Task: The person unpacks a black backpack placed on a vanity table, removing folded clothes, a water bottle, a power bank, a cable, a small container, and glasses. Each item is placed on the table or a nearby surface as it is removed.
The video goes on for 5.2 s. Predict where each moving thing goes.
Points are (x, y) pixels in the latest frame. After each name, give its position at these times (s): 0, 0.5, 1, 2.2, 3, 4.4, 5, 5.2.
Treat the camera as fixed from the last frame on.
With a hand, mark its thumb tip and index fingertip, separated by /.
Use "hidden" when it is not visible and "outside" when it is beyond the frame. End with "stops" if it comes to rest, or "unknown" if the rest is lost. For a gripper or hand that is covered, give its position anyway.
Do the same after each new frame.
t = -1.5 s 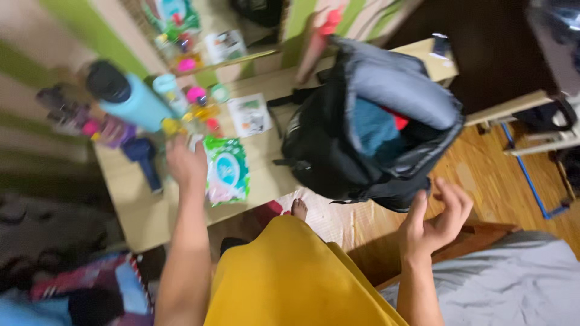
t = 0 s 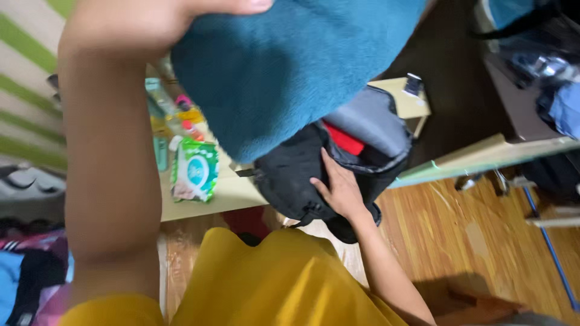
folded teal towel: hidden (196, 173) (258, 203) (217, 170) (225, 186) stops
green wet wipes pack: (195, 170) (190, 167) (185, 164) (93, 182) (97, 168) (106, 170) stops
folded red cloth: (343, 139) (343, 139) (343, 139) (343, 139) (343, 139) (259, 104) (223, 160) (224, 178)
black backpack with gray lining: (335, 163) (331, 137) stops
right hand: (309, 183)/(323, 149) (258, 168)/(235, 174) (259, 220)/(255, 206) (202, 165)/(213, 142) (178, 185)/(186, 153) (306, 145)/(308, 119) (220, 163)/(222, 148) (219, 170)/(224, 153)

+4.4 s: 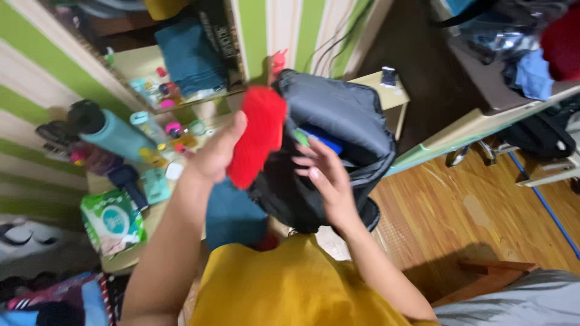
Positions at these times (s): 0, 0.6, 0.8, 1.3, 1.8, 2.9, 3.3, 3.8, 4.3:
folded red cloth: (257, 136) (223, 191) (226, 208) (228, 192) (233, 188) stops
clear spray bottle with green trigger: (301, 138) hidden hidden hidden hidden (251, 100) (171, 151) (191, 121) (190, 124)
small thin white stick: hidden hidden hidden hidden hidden hidden (137, 168) (137, 176) (148, 186)
left hand: (257, 125)/(275, 109) (200, 170)/(203, 161) (194, 198)/(208, 180) (215, 171)/(213, 155) (324, 150)/(326, 153) (232, 138)/(235, 114) (150, 178)/(154, 156) (148, 176)/(147, 170) (149, 185)/(141, 176)
right hand: (310, 173)/(308, 146) (225, 197)/(224, 181) (225, 203)/(226, 185) (242, 226)/(247, 229) (297, 205)/(294, 196) (259, 199)/(266, 171) (163, 154)/(165, 138) (185, 128)/(191, 116) (188, 130)/(187, 117)

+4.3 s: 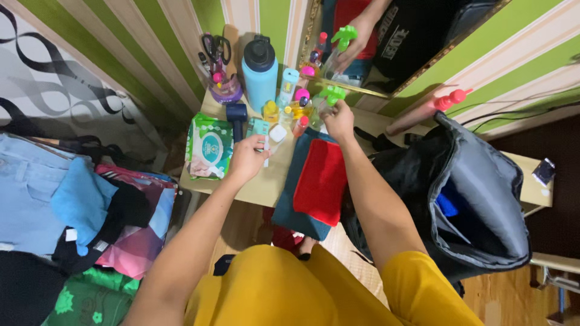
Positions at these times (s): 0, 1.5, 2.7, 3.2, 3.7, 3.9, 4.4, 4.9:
small thin white stick: (266, 150) (284, 148) stops
folded royal blue cloth: (446, 205) (453, 225) (445, 206) (337, 204) (304, 189) (333, 182) (333, 174) (333, 174)
black backpack with gray lining: (442, 199) (428, 215) (437, 207) (437, 207) (437, 207) (437, 207) (437, 207) (425, 205)
left hand: (268, 151)/(265, 137) (450, 224)/(459, 230) (458, 221)/(459, 202) (328, 177)/(337, 156) (309, 153)/(311, 144) (345, 149)/(350, 139) (381, 200)/(379, 197) (445, 215)/(450, 216)
right hand: (320, 113)/(325, 99) (401, 254)/(422, 246) (484, 223)/(470, 203) (368, 228)/(359, 215) (318, 235)/(314, 228) (332, 222)/(323, 223) (433, 241)/(445, 233) (416, 274)/(433, 253)

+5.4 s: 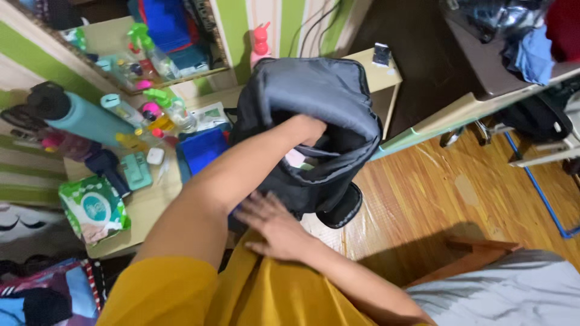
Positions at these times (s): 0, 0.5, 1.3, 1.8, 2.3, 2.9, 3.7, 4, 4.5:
rolled black strap: hidden (131, 145) (157, 185) (162, 171) stops
white charger with coiled cable: hidden hidden hidden hidden hidden (289, 136) (306, 145) (309, 140) (326, 99)
black backpack with gray lining: (306, 140) (299, 135) (272, 139) (272, 139) (296, 145) (297, 143) (302, 144) (302, 140) (301, 139)
left hand: (313, 143)/(316, 137) (110, 182)/(106, 171) (159, 198)/(149, 192) (155, 189)/(152, 181) (286, 156)/(297, 150) (280, 168)/(276, 172) (296, 135)/(294, 136) (290, 129)/(291, 119) (294, 91)/(296, 83)
right hand: (251, 245)/(239, 210) (244, 190)/(239, 153) (229, 196)/(231, 160) (234, 181)/(236, 162) (271, 204)/(283, 185) (342, 111)/(337, 93) (339, 111)/(346, 93) (332, 107)/(341, 92) (332, 109)/(338, 92)

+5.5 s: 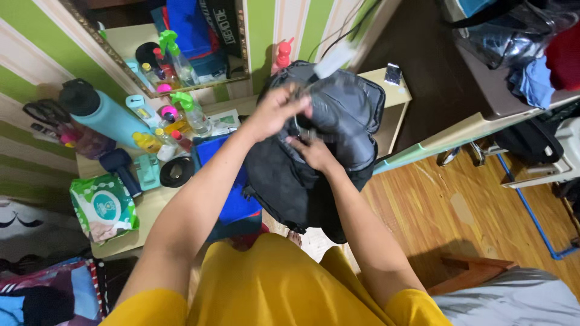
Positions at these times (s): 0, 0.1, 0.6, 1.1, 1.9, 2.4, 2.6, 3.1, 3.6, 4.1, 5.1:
white charger with coiled cable: (317, 91) (318, 65) (205, 118) (174, 193) (136, 184) (135, 184) (132, 183) (125, 194) (118, 192) stops
black backpack with gray lining: (314, 152) (312, 152) (326, 141) (326, 141) (326, 141) (326, 141) (326, 141) (326, 141) (318, 145) (320, 144) (300, 138)
left hand: (304, 99)/(307, 96) (292, 76)/(296, 70) (179, 153)/(192, 156) (157, 208)/(137, 201) (103, 178)/(104, 175) (98, 178)/(93, 167) (97, 176)/(91, 165) (98, 178)/(88, 163) (303, 147)/(312, 146) (334, 147)/(333, 144) (206, 209)/(166, 169)
right hand: (289, 141)/(293, 142) (290, 137)/(297, 146) (221, 162)/(234, 118) (177, 171)/(173, 181) (163, 202)/(164, 192) (174, 205)/(172, 193) (174, 203)/(171, 192) (198, 188)/(194, 180) (296, 194)/(302, 172) (366, 154)/(360, 139) (201, 184)/(204, 169)

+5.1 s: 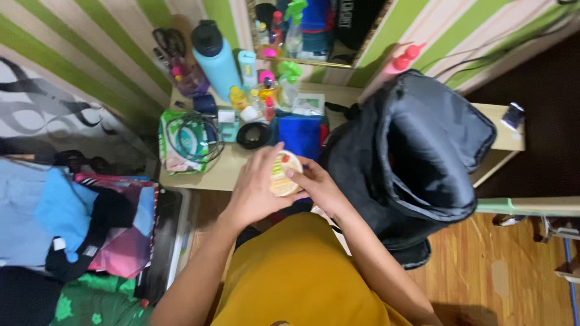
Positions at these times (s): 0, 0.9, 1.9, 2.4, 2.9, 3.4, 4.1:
small round cream container: (284, 174) (249, 152) (240, 154) stops
black power bank: hidden hidden hidden hidden (321, 135) (279, 128) (279, 128)
black backpack with gray lining: (406, 168) (406, 168) (426, 172) (446, 185) (408, 176) (390, 162) (391, 164)
left hand: (295, 198)/(277, 146) (253, 174)/(245, 144) (401, 169)/(405, 168) (417, 183)/(418, 170) (299, 136)/(314, 133) (294, 146)/(268, 132) (268, 132)/(283, 134)
right hand: (297, 171)/(300, 156) (325, 155)/(333, 134) (412, 224)/(420, 211) (495, 203)/(483, 189) (466, 168)/(442, 162) (399, 158)/(410, 150) (428, 168)/(445, 155)

